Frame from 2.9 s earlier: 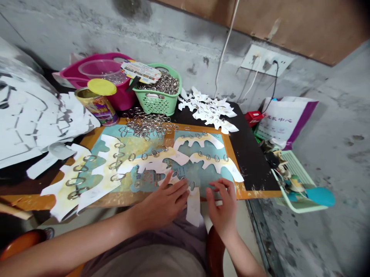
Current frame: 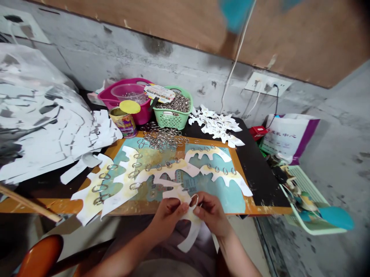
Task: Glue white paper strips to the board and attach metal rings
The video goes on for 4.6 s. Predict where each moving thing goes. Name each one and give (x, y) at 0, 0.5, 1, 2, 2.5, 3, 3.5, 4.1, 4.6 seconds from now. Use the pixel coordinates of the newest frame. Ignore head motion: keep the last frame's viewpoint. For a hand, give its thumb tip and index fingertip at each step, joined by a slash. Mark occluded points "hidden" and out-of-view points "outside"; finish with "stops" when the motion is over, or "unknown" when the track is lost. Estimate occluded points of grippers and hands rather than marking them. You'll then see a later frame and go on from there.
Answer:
white notched paper strip with metal rings: (185, 205) (185, 196) (183, 204) (176, 207) (178, 208) (180, 206) (182, 204) stops
left hand: (188, 203)/(182, 215) (183, 197)/(178, 199) unknown
right hand: (195, 210)/(194, 209) (197, 197)/(192, 198) (194, 208)/(194, 212) (185, 198)/(183, 200) (188, 196)/(186, 198) (189, 202)/(182, 195) (189, 207)/(183, 195) (186, 211)/(180, 204) (195, 197)/(190, 189)

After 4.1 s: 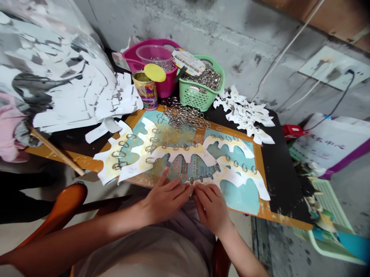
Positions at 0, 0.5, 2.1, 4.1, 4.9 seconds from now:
white notched paper strip with metal rings: (194, 185) (196, 186) (177, 205) (179, 188) (176, 190)
left hand: (184, 195)/(194, 189) (183, 195)/(193, 190) (176, 201)/(170, 207) (176, 180)/(176, 179) (177, 184)/(174, 183)
right hand: (197, 196)/(191, 187) (208, 186)/(205, 176) (182, 203)/(180, 210) (189, 186)/(192, 164) (188, 182)/(180, 188)

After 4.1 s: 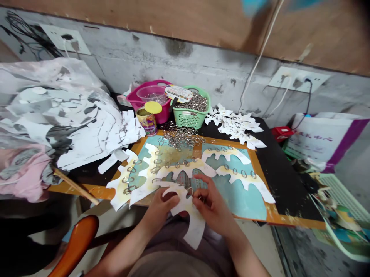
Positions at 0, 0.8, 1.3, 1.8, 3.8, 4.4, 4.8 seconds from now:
white notched paper strip with metal rings: (185, 202) (182, 204) (180, 201) (183, 207) (276, 167) stops
white notched paper strip with yellow glue and metal rings: (246, 179) (246, 179) (246, 179) (246, 179) (243, 198) (196, 197) (183, 196)
right hand: (194, 198)/(194, 178) (192, 195)/(186, 202) (185, 205)/(192, 208) (196, 206)/(189, 214) (255, 209)/(255, 190) (218, 217)/(217, 197) (204, 195)/(199, 194)

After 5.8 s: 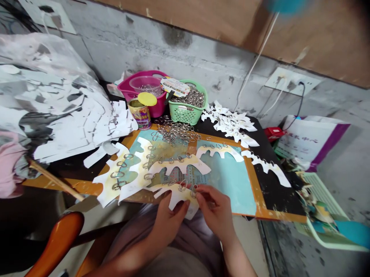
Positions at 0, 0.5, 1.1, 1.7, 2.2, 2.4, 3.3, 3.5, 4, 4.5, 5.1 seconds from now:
white notched paper strip with yellow glue and metal rings: (180, 194) (184, 194) (185, 194) (190, 194) (190, 193) stops
left hand: (189, 199)/(187, 189) (194, 219)/(192, 197) (202, 188)/(209, 181) (207, 198)/(206, 198) (207, 196)/(210, 198) (206, 198)/(208, 199) (204, 198)/(210, 200) (205, 198)/(210, 198) (204, 198)/(211, 198) (206, 200)/(212, 198) (207, 201)/(215, 198)
right hand: (200, 197)/(195, 192) (204, 191)/(201, 194) (210, 191)/(206, 194) (214, 194)/(207, 194) (219, 200)/(211, 199) (219, 196)/(209, 192) (219, 199)/(211, 201) (219, 202)/(215, 204) (219, 201)/(211, 200) (221, 201)/(213, 197) (226, 205)/(217, 197)

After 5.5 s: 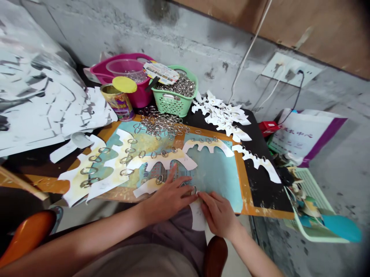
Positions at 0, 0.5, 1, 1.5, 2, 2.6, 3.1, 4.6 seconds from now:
left hand: (189, 199)/(198, 197) (190, 199)/(196, 198) (190, 200)/(196, 198) (190, 200)/(195, 199) (189, 198)/(194, 195) (190, 200)/(197, 198) (190, 199)/(196, 198) (185, 191)/(196, 192)
right hand: (205, 206)/(197, 193) (202, 193)/(198, 193) (202, 194)/(199, 193) (206, 193)/(206, 197) (201, 195)/(202, 199) (203, 197)/(197, 197) (206, 201)/(202, 189) (206, 205)/(200, 191)

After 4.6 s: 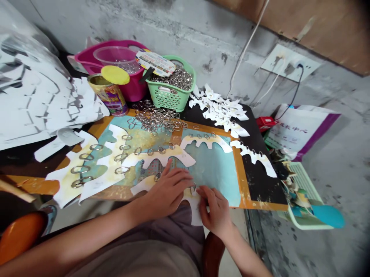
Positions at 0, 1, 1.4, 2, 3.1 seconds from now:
white notched paper strip with yellow glue and metal rings: (173, 187) (179, 194) (181, 194) (174, 191) (177, 194)
left hand: (184, 188)/(195, 188) (189, 187)/(201, 187) (185, 189)/(192, 193) (189, 192)/(189, 197) (185, 193)/(188, 183)
right hand: (204, 201)/(199, 187) (201, 205)/(191, 192) (202, 202)/(196, 193) (197, 198)/(195, 194) (198, 192)/(199, 198)

